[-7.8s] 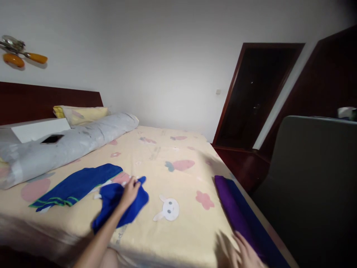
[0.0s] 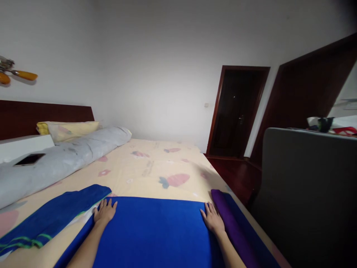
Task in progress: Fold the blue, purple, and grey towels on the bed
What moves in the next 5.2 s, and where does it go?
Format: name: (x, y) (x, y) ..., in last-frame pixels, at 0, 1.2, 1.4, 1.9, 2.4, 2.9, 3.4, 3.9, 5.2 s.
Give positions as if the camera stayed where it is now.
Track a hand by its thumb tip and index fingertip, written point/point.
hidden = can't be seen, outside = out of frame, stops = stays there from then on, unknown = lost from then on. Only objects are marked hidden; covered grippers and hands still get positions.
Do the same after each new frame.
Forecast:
left hand: (114, 203)/(111, 199) (111, 202)/(107, 196) (110, 203)/(106, 197) (153, 209)/(155, 200) (122, 206)/(120, 198) (155, 229)/(157, 215) (88, 246)/(87, 229) (110, 246)/(108, 227) (127, 251)/(128, 233)
right hand: (202, 210)/(206, 203) (198, 208)/(202, 201) (199, 208)/(205, 201) (170, 212)/(170, 202) (196, 212)/(200, 204) (170, 230)/(170, 216) (214, 263)/(213, 242) (211, 262)/(207, 243) unknown

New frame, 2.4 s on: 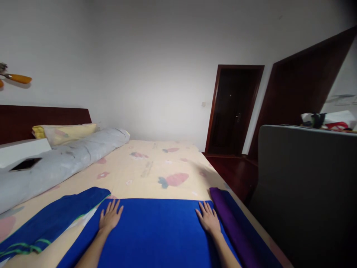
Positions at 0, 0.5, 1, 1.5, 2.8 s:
left hand: (122, 207)/(120, 200) (155, 229)/(157, 215) (88, 250)/(87, 232) (110, 248)/(109, 229) (128, 252)/(128, 234)
right hand: (196, 210)/(199, 202) (170, 230)/(170, 216) (214, 260)/(213, 239) (211, 259)/(207, 240) unknown

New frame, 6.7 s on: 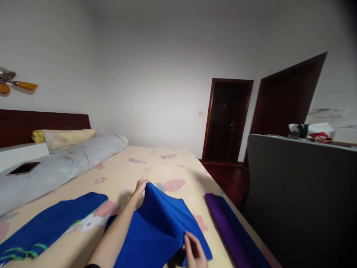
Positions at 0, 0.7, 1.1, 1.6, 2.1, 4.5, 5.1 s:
plain royal blue towel: (156, 229) (158, 210) (160, 207) (162, 204) (161, 202) (161, 243) (161, 240)
left hand: (152, 179)/(150, 178) (131, 167)/(130, 165) (132, 171)/(132, 166) (133, 169)/(132, 169) (132, 168)/(126, 174) outside outside/(161, 246)
right hand: (188, 233)/(186, 228) (192, 170)/(190, 168) (190, 169)/(190, 165) (191, 168)/(191, 170) (191, 166)/(196, 174) unknown

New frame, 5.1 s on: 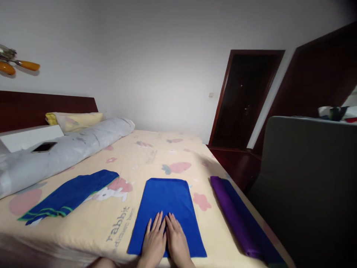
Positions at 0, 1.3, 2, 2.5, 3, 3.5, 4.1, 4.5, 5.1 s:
left hand: (162, 233)/(167, 217) (157, 212)/(157, 202) (161, 202)/(164, 193) (145, 200)/(148, 191) (161, 197)/(163, 189) (150, 191)/(150, 182) (151, 186)/(147, 180) (161, 207)/(164, 196) (143, 229)/(147, 217)
right hand: (168, 231)/(165, 217) (181, 209)/(177, 205) (168, 202)/(164, 195) (186, 199)/(185, 192) (167, 196)/(164, 191) (177, 188)/(180, 182) (180, 186)/(182, 181) (170, 205)/(165, 197) (193, 228)/(188, 217)

